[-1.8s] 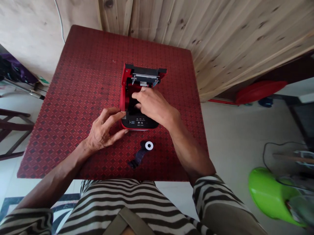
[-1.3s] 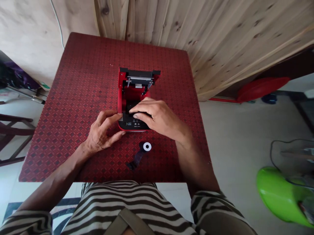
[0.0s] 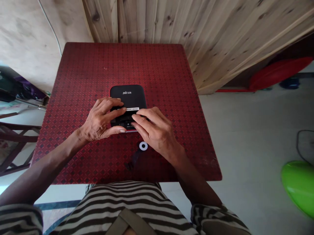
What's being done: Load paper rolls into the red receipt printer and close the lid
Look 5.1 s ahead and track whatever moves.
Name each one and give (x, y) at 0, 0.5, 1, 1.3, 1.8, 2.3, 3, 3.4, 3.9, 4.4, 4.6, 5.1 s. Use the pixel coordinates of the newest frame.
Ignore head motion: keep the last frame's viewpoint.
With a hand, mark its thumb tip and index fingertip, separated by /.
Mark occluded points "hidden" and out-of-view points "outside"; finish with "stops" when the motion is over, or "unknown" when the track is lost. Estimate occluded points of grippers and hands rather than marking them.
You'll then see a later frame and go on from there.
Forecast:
red receipt printer's black hinged lid: (128, 99) (127, 78) stops
black paper roll with white core: hidden hidden hidden hidden (125, 108) (123, 106) (126, 102) (164, 107) (159, 111) stops
black paper roll with white core: (143, 146) (143, 146) (143, 146) (143, 146) (143, 146) (143, 146) (143, 146) (143, 146) (143, 146) (146, 148) (157, 128) (125, 108)
left hand: (124, 131)/(128, 112) (121, 133)/(117, 115) (119, 132)/(115, 116) (119, 133)/(116, 118) (120, 133)/(112, 117) (121, 134)/(112, 118) (120, 133)/(112, 116) (121, 132)/(112, 115) (121, 133)/(113, 115) (122, 134)/(114, 117) stops
right hand: (135, 122)/(129, 120) (149, 112)/(143, 113) (146, 117)/(140, 118) (146, 118)/(140, 118) (144, 118)/(138, 118) (126, 104)/(124, 107) (130, 105)/(126, 100) (161, 111)/(165, 106) (163, 128)/(165, 123) (144, 151)/(141, 142) (154, 131)/(143, 121) (129, 108)/(126, 107)

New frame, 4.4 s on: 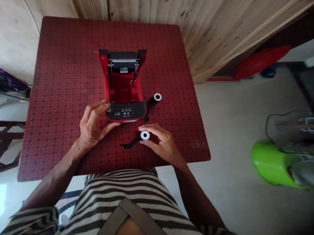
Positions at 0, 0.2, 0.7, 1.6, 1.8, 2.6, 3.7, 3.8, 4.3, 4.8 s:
red receipt printer's black hinged lid: (123, 60) (123, 60) (123, 60) (123, 60) (123, 60) (124, 82) (122, 60) stops
black paper roll with white core: (144, 136) (157, 114) (121, 96) stops
left hand: (120, 124)/(111, 105) (119, 124)/(110, 105) (119, 125)/(110, 106) (119, 125)/(110, 106) (118, 124)/(110, 106) (111, 105)/(119, 90) (114, 123)/(107, 104) (114, 123)/(107, 105) (114, 122)/(110, 105) (115, 122)/(110, 106)
right hand: (142, 139)/(139, 131) (153, 117)/(142, 107) (125, 96)/(122, 96) (124, 103)/(118, 106) (124, 104)/(117, 105) (125, 109)/(120, 108) (142, 118)/(148, 102) (138, 120)/(145, 103) (133, 120)/(144, 100) (133, 120)/(143, 103)

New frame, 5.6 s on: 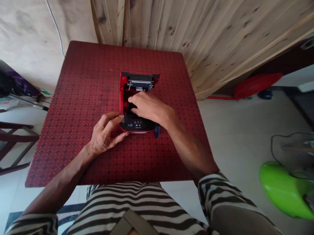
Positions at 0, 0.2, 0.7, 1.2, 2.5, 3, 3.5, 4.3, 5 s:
red receipt printer's black hinged lid: (140, 80) (140, 80) (140, 80) (140, 80) (140, 80) (140, 80) (141, 81) (138, 101) (139, 80)
black paper roll with white core: (164, 113) (164, 113) (164, 113) (164, 113) (134, 108) stops
black paper roll with white core: (132, 106) (134, 105) (145, 157) (142, 153) stops
left hand: (126, 133)/(123, 118) (127, 133)/(124, 118) (126, 133)/(123, 118) (127, 133)/(123, 117) (127, 134)/(124, 118) (126, 134)/(123, 118) (136, 88)/(131, 65) (130, 125)/(136, 113) (125, 133)/(124, 118)
right hand: (134, 106)/(130, 107) (134, 107)/(131, 105) (146, 160)/(141, 151) (171, 143)/(168, 138) (136, 107)/(132, 109) (137, 115)/(127, 111) (137, 119)/(133, 121) (140, 122)/(132, 122) (153, 119)/(148, 118)

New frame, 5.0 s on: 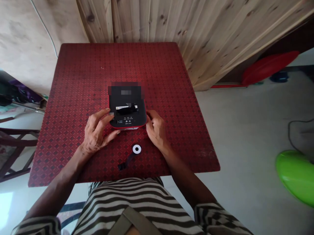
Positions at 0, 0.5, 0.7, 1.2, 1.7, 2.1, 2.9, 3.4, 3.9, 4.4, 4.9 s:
black paper roll with white core: (126, 105) (126, 105) (126, 105) (126, 105) (124, 103) (127, 100) (162, 109) stops
black paper roll with white core: (136, 149) (136, 149) (136, 149) (136, 149) (136, 149) (136, 149) (136, 149) (137, 150) (127, 104) (127, 106) (124, 107)
right hand: (146, 115)/(142, 114) (144, 117)/(139, 117) (145, 117)/(140, 117) (148, 106)/(141, 103) (125, 101)/(121, 103) (128, 104)/(125, 103) (165, 121)/(171, 112) (136, 153)/(132, 145) (125, 107)/(123, 103) (127, 105)/(124, 107) (129, 111)/(124, 115)

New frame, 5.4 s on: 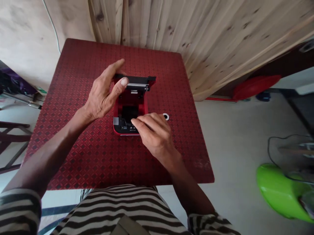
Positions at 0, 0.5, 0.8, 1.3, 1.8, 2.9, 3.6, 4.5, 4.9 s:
red receipt printer's black hinged lid: (135, 82) (132, 102) (132, 102) (134, 80) stops
black paper roll with white core: (165, 117) (165, 117) (165, 117) (165, 117) (165, 117) (165, 117) (165, 117) (165, 117) (189, 123)
black paper roll with white core: (130, 112) hidden hidden hidden hidden (125, 107) (157, 127) (137, 151) (137, 151)
left hand: (125, 82)/(124, 63) (123, 123)/(129, 113) (127, 134)/(131, 114) (120, 135)/(119, 119) stops
right hand: (137, 123)/(129, 124) (134, 126)/(126, 126) (135, 127)/(128, 123) (152, 130)/(148, 120) (146, 134)/(145, 120) (129, 103)/(125, 105) (147, 134)/(146, 124) (166, 125)/(171, 115) (176, 128)/(181, 118)

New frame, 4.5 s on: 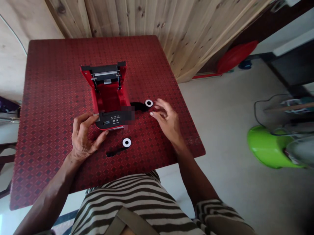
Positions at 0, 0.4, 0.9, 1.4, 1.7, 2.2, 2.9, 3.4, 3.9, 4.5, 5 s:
red receipt printer's black hinged lid: (104, 73) (104, 73) (104, 73) (104, 73) (104, 73) (104, 73) (111, 95) (111, 96) stops
black paper roll with white core: (148, 104) (169, 105) (112, 102) stops
left hand: (108, 131)/(98, 115) (108, 131)/(98, 115) (107, 131)/(98, 116) (108, 132)/(98, 116) (109, 131)/(99, 116) (101, 88)/(87, 56) (111, 127)/(112, 106) (116, 135)/(112, 107) (108, 131)/(99, 116) stops
right hand: (151, 113)/(154, 102) (158, 113)/(161, 103) (114, 106)/(109, 103) (115, 103)/(111, 104) (115, 109)/(105, 113) (117, 112)/(117, 116) (123, 117)/(116, 118) (126, 117)/(121, 109) (133, 109)/(127, 111) stops

